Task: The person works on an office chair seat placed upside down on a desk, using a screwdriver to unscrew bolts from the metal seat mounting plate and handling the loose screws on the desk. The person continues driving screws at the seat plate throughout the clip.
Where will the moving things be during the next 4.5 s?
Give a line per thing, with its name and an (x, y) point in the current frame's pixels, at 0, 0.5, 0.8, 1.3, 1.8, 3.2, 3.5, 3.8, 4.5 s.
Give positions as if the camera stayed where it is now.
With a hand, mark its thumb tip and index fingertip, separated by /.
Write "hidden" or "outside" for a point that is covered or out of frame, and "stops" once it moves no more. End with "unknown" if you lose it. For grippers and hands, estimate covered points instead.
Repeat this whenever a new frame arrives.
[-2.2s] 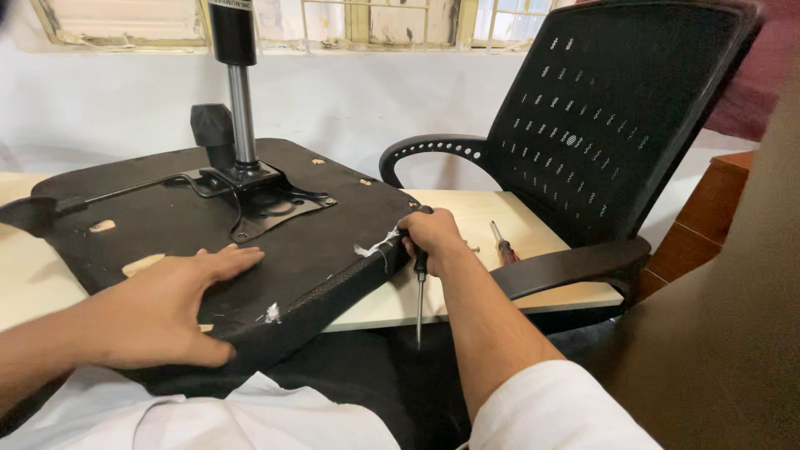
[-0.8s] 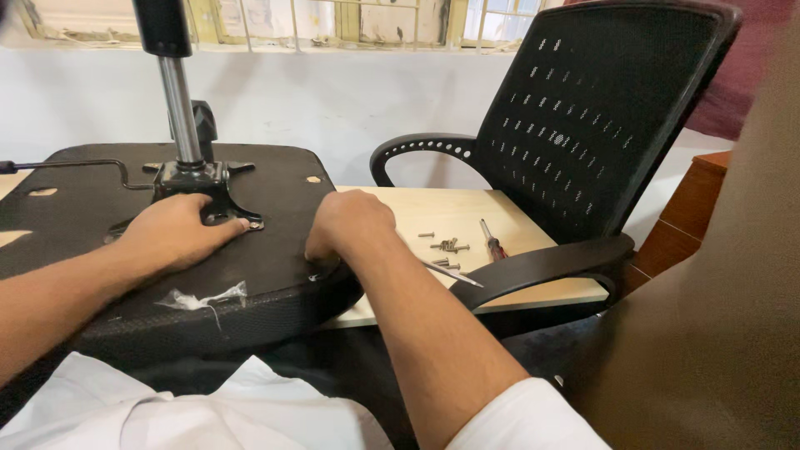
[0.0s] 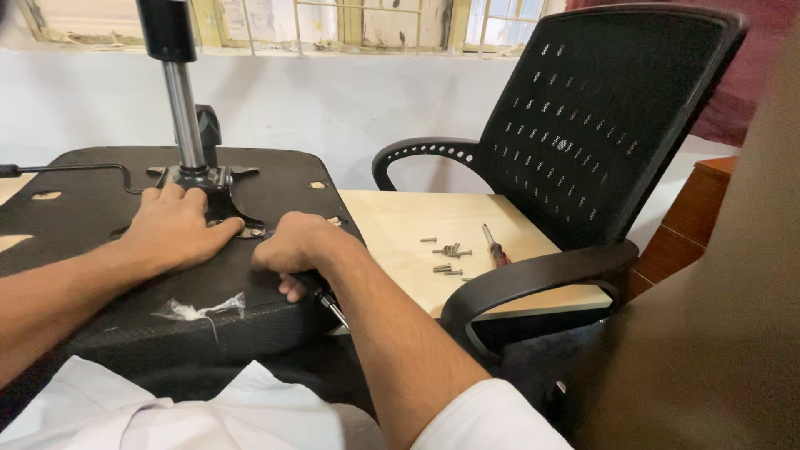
black-handled screwdriver: (318, 291) (287, 247) (293, 182) (258, 173) (262, 157) (238, 154) (247, 156) (253, 153) (239, 155)
left hand: (231, 244)/(230, 226) (238, 240)/(194, 221) (256, 252)/(259, 236) (250, 256)/(251, 244) (245, 248)/(252, 240) stops
right hand: (263, 265)/(283, 278) (265, 157)/(282, 181) (293, 77)/(303, 94) (248, 148)/(258, 67) (251, 135)/(263, 56) (219, 122)/(205, 45) (228, 115)/(228, 54) (230, 112)/(236, 65) (219, 127)/(208, 59)

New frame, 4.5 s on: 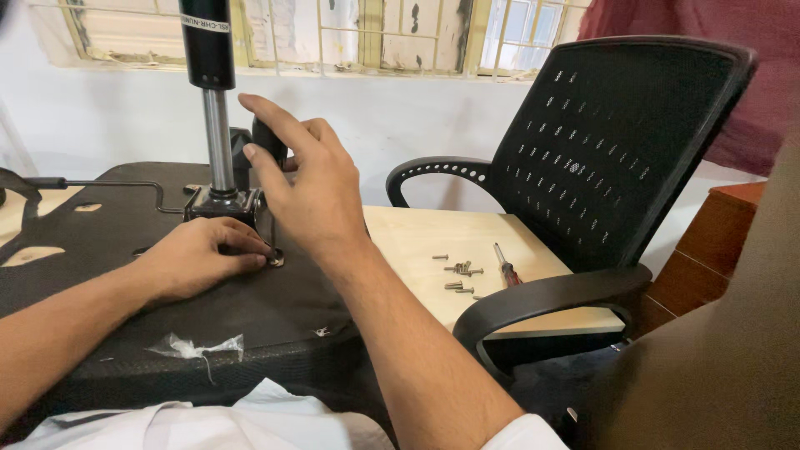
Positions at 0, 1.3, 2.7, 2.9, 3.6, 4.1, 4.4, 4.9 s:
black-handled screwdriver: (270, 179) (259, 179) (287, 183) (278, 183) (279, 182) (273, 180) (262, 180) (273, 182)
right hand: (253, 152)/(248, 91) (240, 158)/(230, 90) (272, 138)/(282, 97) (268, 137)/(274, 91) (253, 142)/(281, 103) (250, 156)/(266, 90) (237, 159)/(247, 88) (241, 146)/(268, 96)

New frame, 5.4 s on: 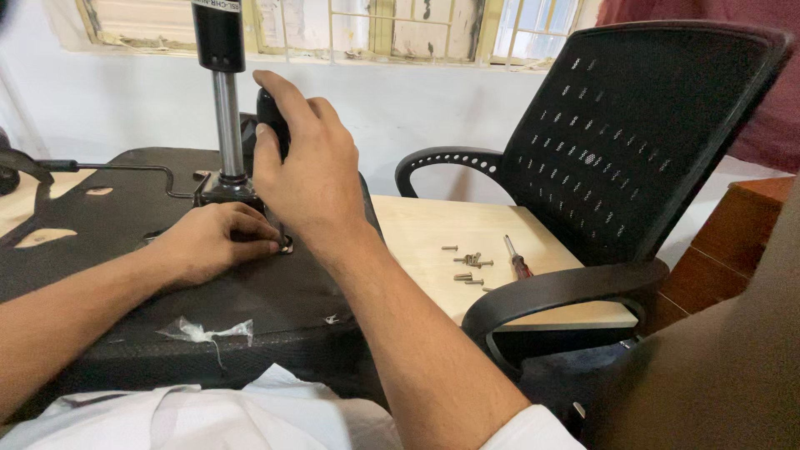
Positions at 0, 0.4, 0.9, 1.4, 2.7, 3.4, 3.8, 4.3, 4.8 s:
right hand: (262, 131)/(260, 69) (257, 121)/(264, 76) (237, 123)/(259, 84) (258, 120)/(258, 79) (250, 124)/(252, 80) (250, 123)/(242, 80) (248, 119)/(252, 83) (246, 120)/(251, 78) (263, 136)/(266, 74)

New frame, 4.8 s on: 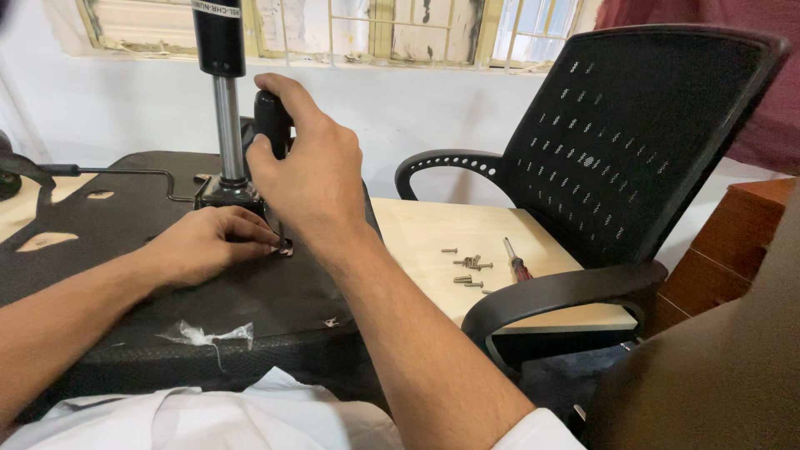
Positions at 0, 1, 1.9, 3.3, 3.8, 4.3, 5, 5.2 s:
right hand: (262, 140)/(265, 79) (255, 132)/(268, 83) (245, 136)/(258, 83) (244, 136)/(257, 74) (246, 132)/(256, 79) (257, 126)/(273, 90) (239, 130)/(246, 88) (244, 123)/(247, 73)

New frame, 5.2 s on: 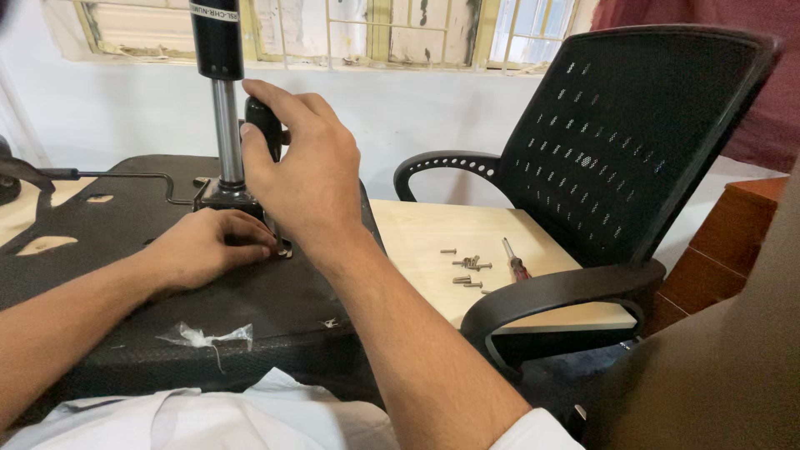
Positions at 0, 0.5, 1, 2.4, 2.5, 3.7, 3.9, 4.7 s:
right hand: (241, 125)/(244, 75) (222, 128)/(223, 89) (240, 128)/(242, 87) (268, 143)/(280, 89) (275, 137)/(280, 78) (243, 138)/(253, 85) (252, 133)/(257, 84) (257, 125)/(258, 82)

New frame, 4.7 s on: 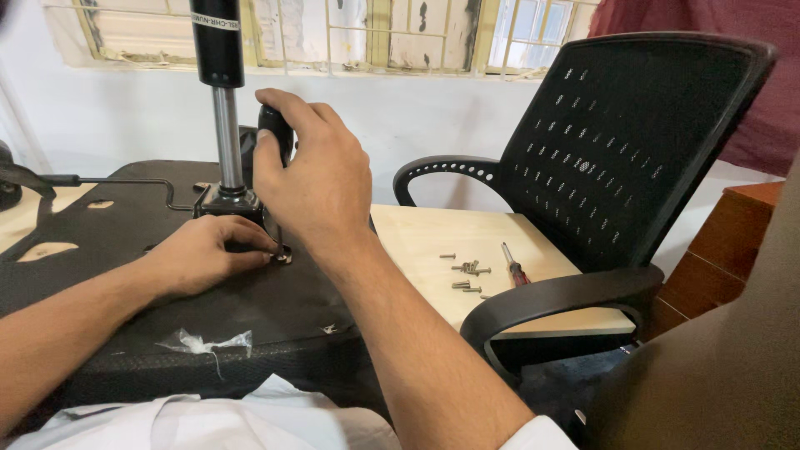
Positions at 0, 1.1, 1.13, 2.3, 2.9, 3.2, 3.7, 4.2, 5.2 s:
right hand: (259, 133)/(261, 91) (247, 137)/(252, 96) (245, 137)/(252, 97) (239, 141)/(240, 104) (266, 135)/(267, 92) (253, 137)/(269, 102) (277, 134)/(266, 91) (250, 138)/(243, 93) (241, 152)/(242, 93)

